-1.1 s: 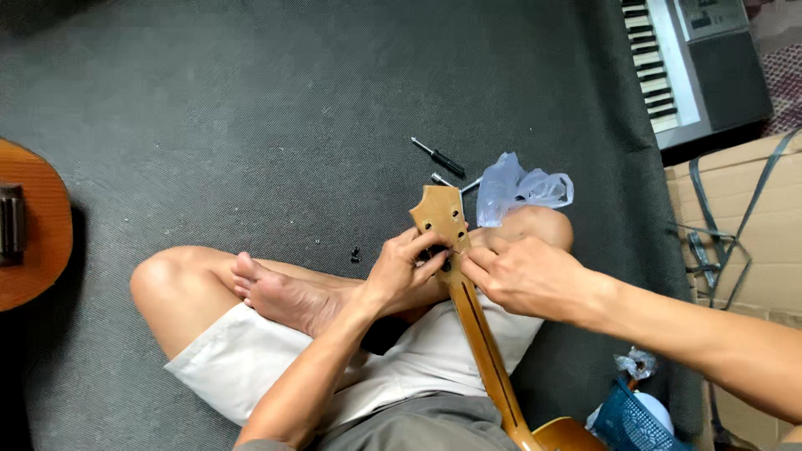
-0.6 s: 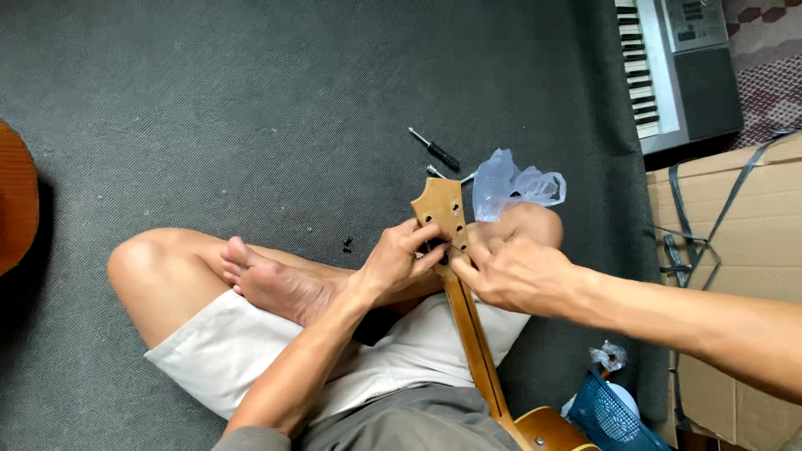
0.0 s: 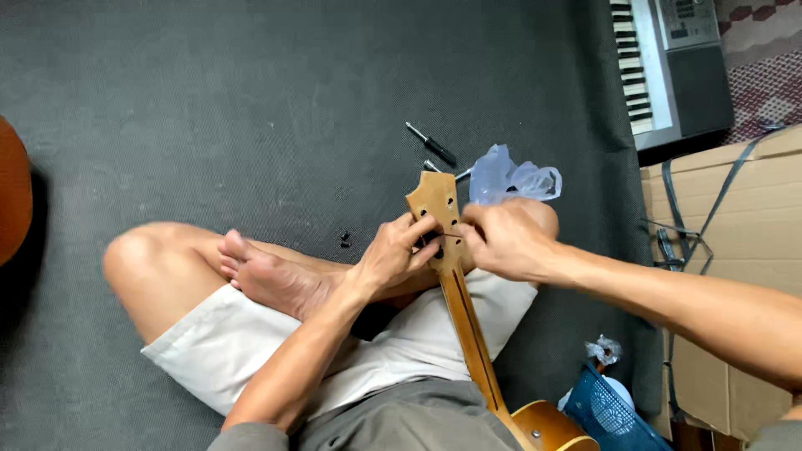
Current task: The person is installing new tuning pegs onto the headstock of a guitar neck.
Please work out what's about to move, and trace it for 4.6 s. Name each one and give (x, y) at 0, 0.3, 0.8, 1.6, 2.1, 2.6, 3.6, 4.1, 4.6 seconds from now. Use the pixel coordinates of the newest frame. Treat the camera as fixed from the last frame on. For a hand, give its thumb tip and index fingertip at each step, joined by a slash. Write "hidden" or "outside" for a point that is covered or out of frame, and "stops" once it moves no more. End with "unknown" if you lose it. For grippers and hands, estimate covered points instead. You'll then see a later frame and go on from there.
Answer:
guitar with light wooden neck: (467, 328) (468, 328) (471, 329) (470, 333) (469, 330) (470, 327) (492, 321) stops
small thin hex key: (451, 236) (452, 237) (450, 235) (449, 239) (452, 233) (468, 220) (492, 200) (503, 198) hidden
left hand: (442, 242)/(442, 230) (443, 241)/(441, 232) (444, 239)/(442, 233) (443, 239)/(440, 233) (442, 241)/(439, 236) (441, 242)/(437, 236) (416, 239)/(414, 233) (407, 233)/(410, 236) (417, 246)/(413, 235)
right hand: (466, 238)/(465, 225) (480, 253)/(461, 238) (467, 244)/(463, 234) (476, 250)/(465, 236) (467, 237)/(467, 230) (466, 233)/(469, 237) (499, 214)/(491, 215) (504, 213)/(496, 213) (558, 201)/(553, 195)

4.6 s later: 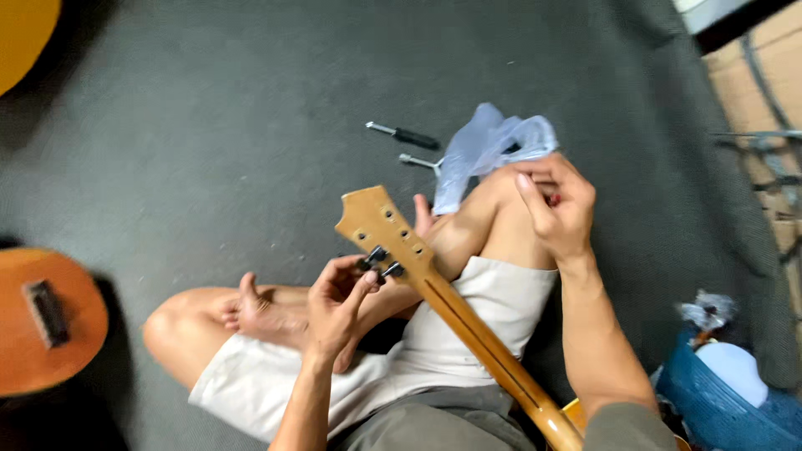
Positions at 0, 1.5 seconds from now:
translucent bluish plastic bag: (486, 147) (492, 120)
left hand: (371, 273)/(367, 262) (375, 270)/(374, 277)
right hand: (521, 177)/(515, 171) (508, 133)/(517, 125)

